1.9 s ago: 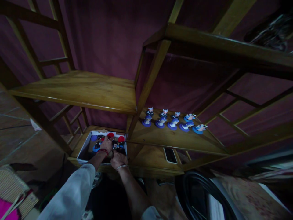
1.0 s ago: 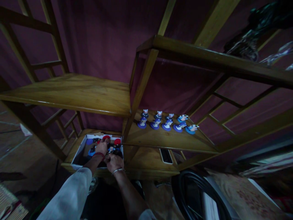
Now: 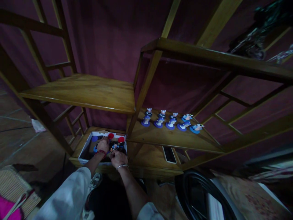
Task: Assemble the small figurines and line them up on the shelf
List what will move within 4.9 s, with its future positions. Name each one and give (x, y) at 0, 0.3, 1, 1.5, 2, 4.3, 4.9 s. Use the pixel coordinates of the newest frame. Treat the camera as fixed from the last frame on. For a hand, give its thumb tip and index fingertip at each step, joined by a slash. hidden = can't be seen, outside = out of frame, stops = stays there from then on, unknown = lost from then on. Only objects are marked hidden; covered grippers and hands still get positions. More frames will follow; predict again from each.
left hand: (108, 141)/(109, 142) (108, 145)/(109, 144) (108, 151)/(110, 146) (109, 154)/(112, 150) (107, 155)/(112, 150) unknown
right hand: (112, 155)/(111, 156) (112, 155)/(111, 155) (115, 149)/(115, 150) (114, 147)/(114, 150) (112, 150)/(115, 149) (114, 155)/(113, 150) (114, 155)/(113, 151)

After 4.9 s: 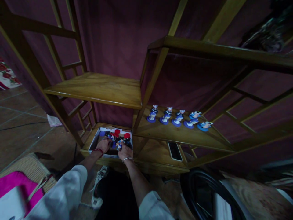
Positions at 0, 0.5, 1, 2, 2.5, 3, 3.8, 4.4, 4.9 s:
small purple and white duck figurine: (120, 145) (120, 144) (120, 145) (120, 145) (121, 144) (123, 145) (132, 159) (138, 170) (139, 173)
round purple figurine base: hidden hidden hidden hidden (117, 145) (118, 149) (123, 162) (128, 173) (130, 172)
right hand: (120, 149)/(120, 146) (120, 150)/(120, 146) (120, 149)/(121, 146) (120, 148)/(121, 143) (123, 145)/(122, 141) (123, 146)/(123, 141) (133, 164)/(133, 152) (140, 177)/(140, 159) (142, 180)/(141, 164)

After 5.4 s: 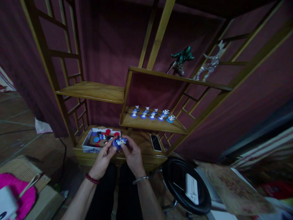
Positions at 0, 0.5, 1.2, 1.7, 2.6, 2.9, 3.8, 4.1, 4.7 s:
small purple and white duck figurine: (122, 141) (120, 146) (119, 148) (118, 147) (118, 144) (113, 141) (112, 140) (115, 140) (115, 140)
round purple figurine base: (116, 144) (115, 148) (115, 150) (113, 149) (113, 146) (109, 145) (110, 145) (112, 145) (112, 144)
left hand: (117, 147)/(117, 136) (116, 152)/(117, 143) (115, 154)/(116, 144) (115, 153)/(115, 143) (113, 149)/(114, 140) (108, 147)/(111, 140) (108, 145)/(112, 146) (111, 146)/(114, 142) (111, 146)/(112, 138)
right hand: (123, 145)/(122, 138) (121, 150)/(120, 142) (120, 150)/(119, 143) (118, 149)/(117, 143) (118, 147)/(118, 138) (114, 145)/(114, 136) (113, 144)/(111, 137) (116, 144)/(114, 136) (116, 143)/(114, 136)

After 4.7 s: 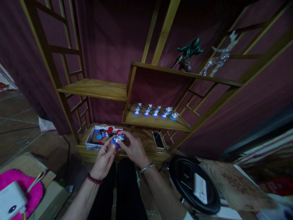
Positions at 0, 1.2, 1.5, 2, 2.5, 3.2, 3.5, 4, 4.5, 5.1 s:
small purple and white duck figurine: (119, 139) (121, 139) (121, 137) (121, 138) (122, 138) (125, 138) (125, 139) (124, 137) (126, 135) (134, 132)
round purple figurine base: (116, 142) (118, 143) (119, 141) (120, 142) (120, 142) (123, 141) (123, 142) (123, 140) (125, 137) (132, 134)
left hand: (115, 145)/(115, 136) (117, 143)/(120, 140) (117, 142)/(120, 139) (119, 143)/(121, 139) (120, 144)/(120, 137) (123, 144)/(123, 135) (123, 144)/(124, 138) (122, 142)/(122, 134) (125, 140)/(124, 132) (132, 137)/(131, 130)
right hand: (120, 142)/(118, 134) (122, 142)/(118, 135) (123, 138)/(119, 130) (123, 139)/(119, 132) (123, 140)/(120, 133) (126, 139)/(123, 134) (126, 140)/(122, 133) (126, 138)/(124, 127) (128, 138)/(127, 129) (135, 135)/(133, 129)

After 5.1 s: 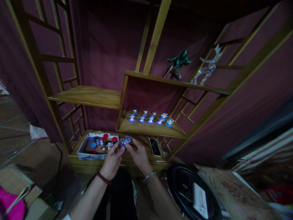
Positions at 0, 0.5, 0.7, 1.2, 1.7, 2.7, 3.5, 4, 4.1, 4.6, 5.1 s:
small purple and white duck figurine: (127, 141) (128, 137) (129, 136) (134, 130) (135, 127) (134, 123) stops
round purple figurine base: (125, 144) (127, 140) (127, 139) (131, 132) (133, 129) (133, 126) stops
left hand: (124, 147)/(124, 139) (129, 143)/(128, 137) (131, 142)/(130, 135) (134, 136)/(132, 130) (133, 132)/(134, 127) (131, 127)/(133, 126) stops
right hand: (127, 145)/(125, 138) (130, 140)/(128, 136) (130, 139)/(128, 134) (134, 134)/(132, 132) (135, 131)/(133, 128) (135, 127)/(135, 128) (135, 127)/(134, 124) (135, 128)/(133, 123) (135, 128)/(133, 123) (134, 128)/(133, 122) (139, 128)/(135, 120)

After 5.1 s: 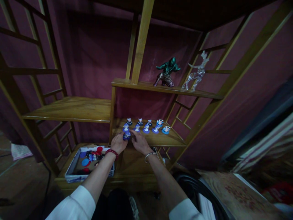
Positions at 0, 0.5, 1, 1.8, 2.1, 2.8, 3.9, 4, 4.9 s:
left hand: (126, 140)/(127, 136) (126, 139)/(127, 135) (126, 139)/(126, 134) (125, 139)/(124, 131) (124, 140)/(123, 135) (123, 148)/(127, 143) (124, 151)/(128, 143) stops
right hand: (134, 139)/(129, 130) (132, 138)/(128, 130) (132, 139)/(127, 132) (130, 139)/(128, 131) (128, 138)/(127, 130) (126, 135)/(123, 131) (125, 135)/(123, 131) (125, 135)/(123, 131) (126, 137)/(126, 127)

